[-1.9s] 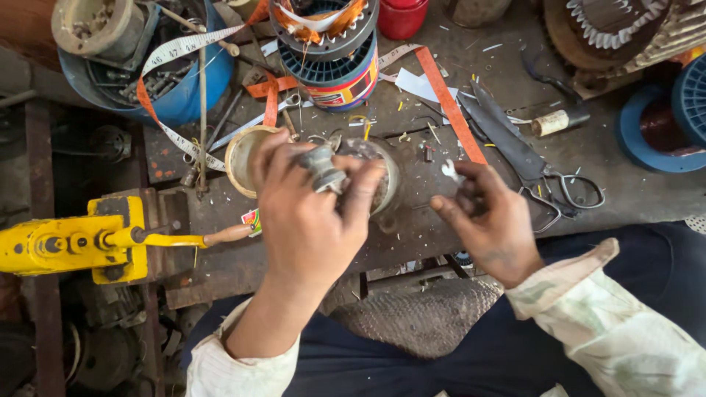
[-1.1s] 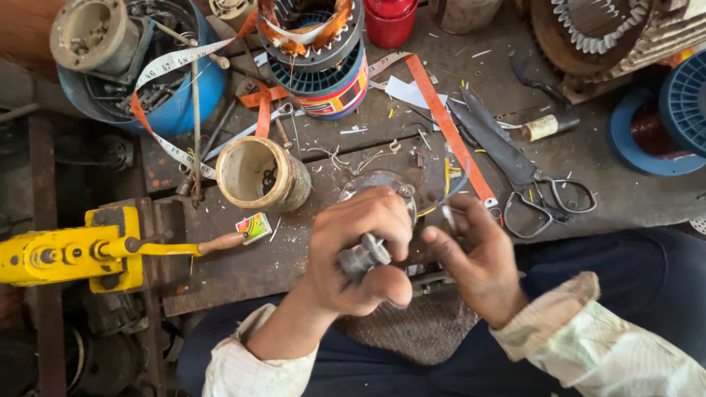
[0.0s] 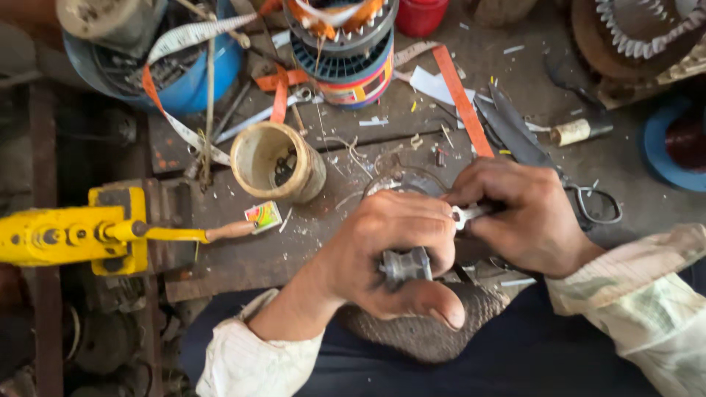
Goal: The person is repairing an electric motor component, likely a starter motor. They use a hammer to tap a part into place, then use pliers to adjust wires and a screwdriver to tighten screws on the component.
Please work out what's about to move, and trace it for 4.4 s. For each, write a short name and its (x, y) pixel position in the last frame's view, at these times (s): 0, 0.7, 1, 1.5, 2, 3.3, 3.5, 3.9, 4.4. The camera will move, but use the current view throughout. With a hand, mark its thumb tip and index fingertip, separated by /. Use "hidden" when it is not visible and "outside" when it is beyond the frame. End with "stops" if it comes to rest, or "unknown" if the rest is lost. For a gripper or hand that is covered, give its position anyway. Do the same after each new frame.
small metal electric motor with bracket and coloured wires: (406, 198) (410, 201) (413, 208) (409, 215) (407, 212) (411, 243) (411, 252) (432, 274) (421, 271)
small silver open-ended spanner: (475, 212) (476, 217) (473, 219) (473, 208) (470, 220) hidden hidden (490, 307) (481, 298)
left hand: (460, 329)/(421, 271) (456, 333)/(419, 273) (459, 338)/(420, 275) (444, 337)/(410, 280) (465, 371)/(429, 303) outside/(448, 370) outside/(475, 395) outside outside/(460, 396)
right hand: (467, 224)/(462, 203) (473, 218)/(471, 193) (464, 218)/(465, 194) (488, 202)/(483, 196) (469, 211)/(468, 198) (480, 270)/(478, 260) (489, 304)/(500, 299) (524, 325)/(503, 299) (507, 303)/(498, 287)

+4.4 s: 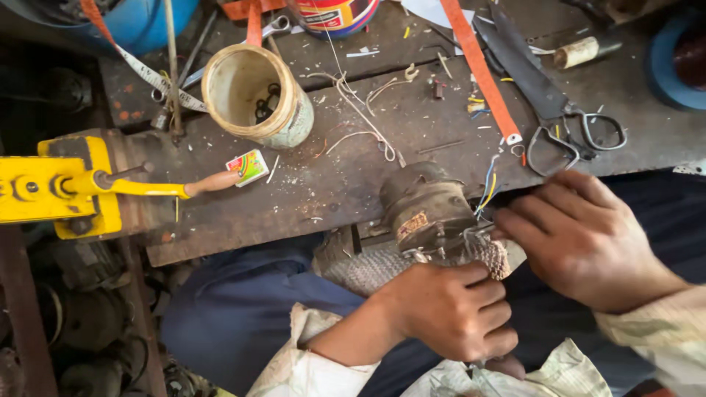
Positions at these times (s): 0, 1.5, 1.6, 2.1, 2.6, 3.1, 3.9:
small silver open-ended spanner: (492, 233) (490, 227) (486, 242) (505, 232) hidden hidden (502, 172)
left hand: (514, 363)/(477, 330) (494, 338)/(479, 324) (493, 339)/(478, 324) (508, 370)/(474, 330) (508, 364)/(484, 318) (494, 340)/(479, 320) (508, 356)/(483, 320)
right hand: (520, 234)/(511, 219) (509, 222)/(505, 208) (489, 241)/(474, 235) (526, 240)/(512, 224) (490, 237)/(485, 225) (494, 245)/(479, 228) (493, 234)/(495, 221)

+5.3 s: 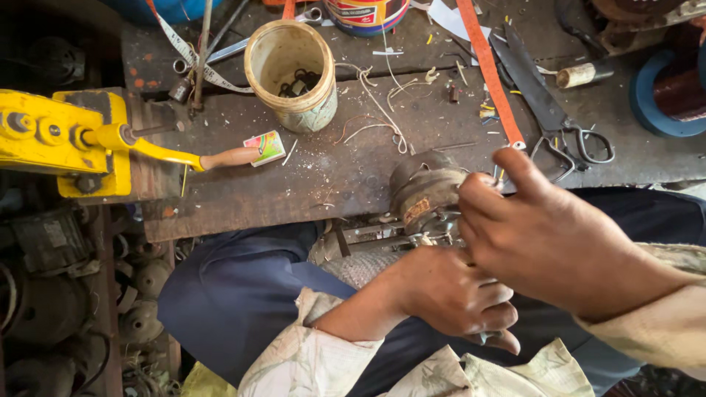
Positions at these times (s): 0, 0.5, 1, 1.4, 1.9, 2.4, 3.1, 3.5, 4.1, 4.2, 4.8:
small silver open-ended spanner: (498, 179) (491, 238) (499, 219) (496, 218) (506, 240) (498, 243) (487, 247) (504, 212) (503, 215) (509, 223) (502, 211)
right hand: (495, 229)/(500, 212) (484, 267)/(479, 265) (528, 221)/(510, 201) (524, 220)/(527, 203) (517, 251)/(511, 233) (496, 229)/(499, 211) (487, 256)/(482, 250) (537, 217)/(515, 197) (522, 220)/(519, 202) (510, 228)/(505, 216) (539, 216)/(514, 199)

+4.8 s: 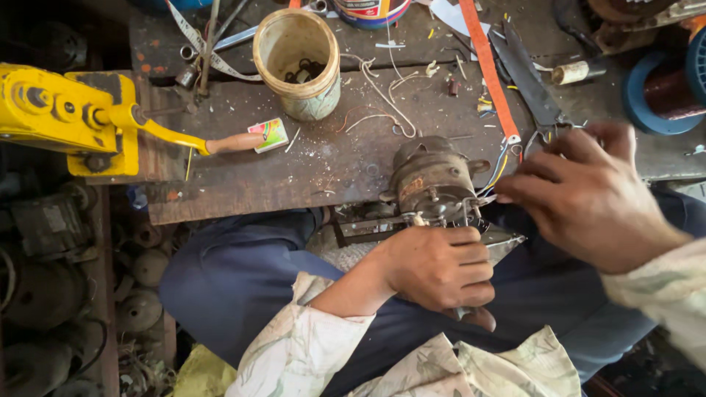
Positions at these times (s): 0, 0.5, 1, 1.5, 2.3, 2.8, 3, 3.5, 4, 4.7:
small silver open-ended spanner: (493, 198) (490, 206) (487, 213) (484, 219) (490, 213) (495, 210) (494, 207) (494, 198) (493, 201) (493, 206)
left hand: (494, 325)/(471, 290) (497, 324)/(478, 286) (499, 321)/(478, 284) (486, 317)/(471, 285) (500, 318)/(481, 282) (496, 317)/(471, 287) (485, 312)/(467, 287) (488, 324)/(469, 288) (496, 323)/(482, 285) (499, 320)/(477, 284)
right hand: (528, 204)/(505, 187) (504, 190)/(505, 181) (503, 208)/(507, 195) (482, 232)/(473, 231) (489, 198)/(493, 182) (512, 212)/(504, 204) (474, 229)/(483, 218) (521, 206)/(509, 191) (494, 206)/(505, 196) (523, 211)/(520, 196)

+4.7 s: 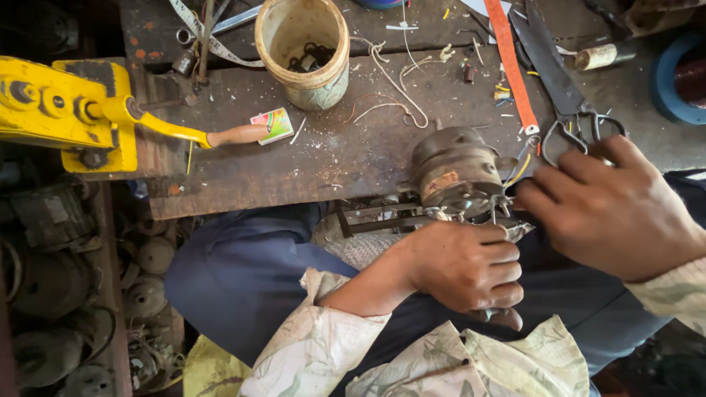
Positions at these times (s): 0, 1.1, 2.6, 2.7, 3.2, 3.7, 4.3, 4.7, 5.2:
small metal electric motor with bracket and coloured wires: (456, 171) (440, 184) (360, 158) (357, 155) (355, 157) (366, 155) (380, 163) (380, 156) (381, 156)
small silver open-ended spanner: (514, 203) (520, 199) (492, 99) stops
left hand: (519, 323)/(496, 285) (490, 321)/(479, 293) (269, 186)/(246, 174) (270, 181)/(249, 172) (277, 177)/(270, 166) (362, 208)/(323, 112) (366, 201)/(350, 111) (366, 199)/(341, 126) (290, 187)/(291, 180)
right hand: (546, 210)/(543, 193) (543, 204)/(541, 204) (434, 169)/(405, 129) (429, 162)/(403, 129) (427, 159)/(405, 132) (426, 172)/(414, 137) (435, 171)/(424, 142) (435, 152)/(425, 136) (396, 218)/(400, 115)

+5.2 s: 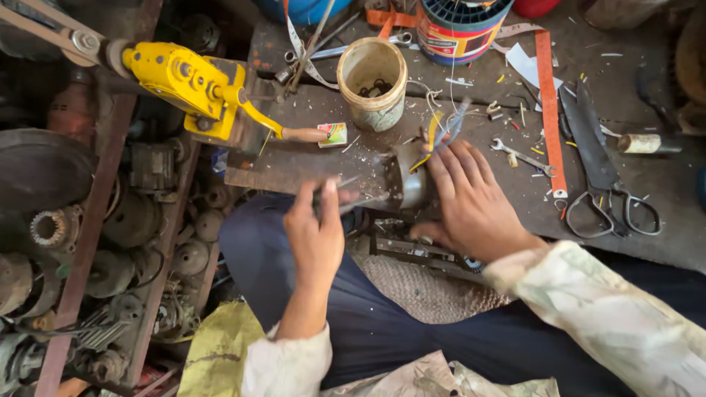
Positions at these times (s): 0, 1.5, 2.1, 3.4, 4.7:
small metal electric motor with bracket and coloured wires: (410, 176) (420, 181) (434, 170) (448, 180) (456, 174)
left hand: (333, 182)/(336, 178) (406, 201)/(384, 213) (401, 211)/(387, 211) (448, 129)/(440, 85) (466, 106)/(462, 118)
right hand: (411, 233)/(431, 146) (445, 152)/(448, 138) (467, 142)/(454, 129) (446, 208)/(476, 162) (423, 220)/(466, 138)

